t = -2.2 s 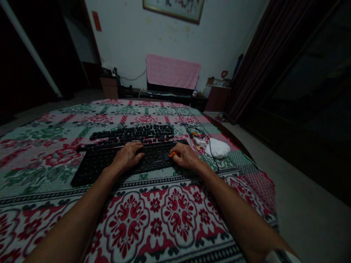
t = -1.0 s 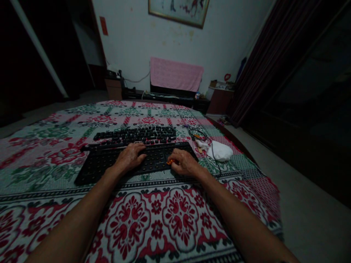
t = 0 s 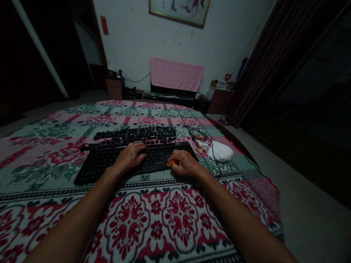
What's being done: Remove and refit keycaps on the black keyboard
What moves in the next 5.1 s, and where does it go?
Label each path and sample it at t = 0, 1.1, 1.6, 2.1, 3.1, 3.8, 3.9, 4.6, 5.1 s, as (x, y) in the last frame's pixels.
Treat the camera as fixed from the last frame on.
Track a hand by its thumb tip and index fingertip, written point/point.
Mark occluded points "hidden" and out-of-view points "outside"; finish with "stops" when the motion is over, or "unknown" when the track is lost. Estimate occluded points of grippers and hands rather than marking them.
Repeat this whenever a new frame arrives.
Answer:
small orange cloth: (171, 163) (181, 155) (182, 156) (182, 157) (179, 147) (182, 143) (184, 142) (185, 143) (189, 141)
right hand: (174, 164)/(169, 165) (181, 157)/(178, 157) (183, 156)/(180, 158) (182, 158)/(179, 160) (182, 147)/(179, 148) (185, 145)/(182, 145) (187, 143)/(183, 143) (188, 144)/(184, 143) (191, 143)/(188, 143)

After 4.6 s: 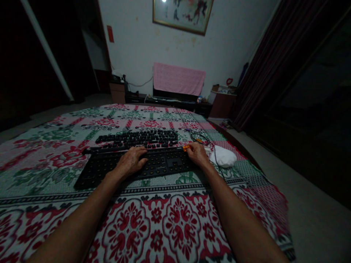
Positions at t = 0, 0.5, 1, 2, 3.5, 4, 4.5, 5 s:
small orange cloth: (186, 148) (191, 145) (194, 146) (181, 152) (195, 150) (191, 153) (189, 154) (182, 153)
right hand: (189, 148)/(186, 147) (193, 147)/(190, 147) (195, 147)/(192, 148) (184, 153)/(180, 153) (196, 150)/(193, 150) (191, 155)/(191, 155) (190, 156)/(186, 156) (186, 154)/(181, 154)

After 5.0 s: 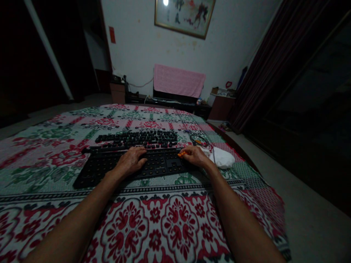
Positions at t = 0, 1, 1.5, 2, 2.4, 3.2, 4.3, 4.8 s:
small orange cloth: (182, 154) (183, 160) (183, 159) (183, 160) (189, 156) (194, 156) (190, 161) (171, 157)
left hand: (146, 159)/(147, 152) (146, 158)/(146, 152) (146, 158)/(146, 152) (146, 158)/(147, 153) (146, 158)/(146, 152) (146, 159)/(147, 152) (146, 158)/(147, 152) (169, 162)/(170, 157)
right hand: (185, 155)/(181, 154) (186, 162)/(181, 160) (186, 161)/(182, 160) (187, 162)/(183, 161) (192, 158)/(187, 157) (195, 158)/(191, 156) (192, 161)/(188, 161) (173, 161)/(171, 157)

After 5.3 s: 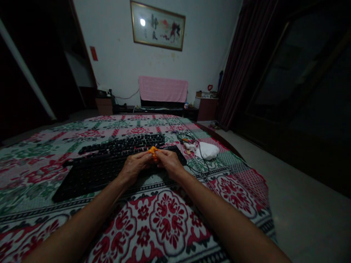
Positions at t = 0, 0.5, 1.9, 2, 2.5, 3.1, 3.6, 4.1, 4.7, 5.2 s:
small orange cloth: (153, 153) (152, 155) (179, 159) (182, 156) (179, 159) (175, 162) (166, 157) (160, 154) (162, 154) (163, 155)
left hand: (153, 155)/(154, 152) (153, 154)/(154, 152) (178, 159)/(178, 163) (179, 157)/(179, 161) (181, 159)/(181, 163) (174, 161)/(174, 164) (164, 157)/(165, 158) (157, 154)/(158, 156) (160, 153)/(162, 155) (161, 155)/(160, 159)
right hand: (156, 152)/(153, 152) (152, 155)/(152, 163) (185, 152)/(179, 151) (185, 153)/(179, 151) (186, 154)/(179, 151) (183, 153)/(178, 152) (180, 153)/(176, 152) (178, 155)/(175, 154) (173, 157)/(170, 156) (172, 158)/(169, 157)

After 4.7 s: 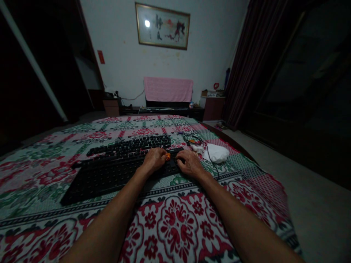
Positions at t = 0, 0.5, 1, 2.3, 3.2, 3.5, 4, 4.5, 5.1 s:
small orange cloth: (168, 156) (169, 158) (170, 152) (197, 143) stops
left hand: (166, 156)/(168, 157) (167, 158)/(166, 161) (169, 151)/(170, 151) (173, 156)/(175, 155) (162, 151)/(166, 150) (129, 156)/(133, 155) (127, 160)/(130, 158) (124, 161)/(131, 158) (119, 164)/(128, 159)
right hand: (179, 160)/(176, 159) (179, 161)/(176, 160) (173, 158)/(170, 155) (199, 143)/(198, 142) (193, 141)/(192, 142) (175, 144)/(174, 145) (174, 147)/(175, 152) (175, 149)/(173, 151) (172, 149)/(169, 150)

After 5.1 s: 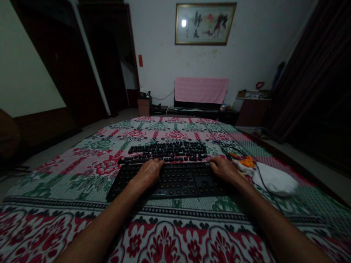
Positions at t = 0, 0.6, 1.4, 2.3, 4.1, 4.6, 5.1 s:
left hand: (157, 169)/(165, 165) (155, 163)/(160, 160) (121, 159)/(120, 156) (122, 162)/(125, 159) unknown
right hand: (212, 162)/(207, 162) (211, 162)/(207, 160) (198, 166)/(195, 166) (200, 164)/(196, 160) stops

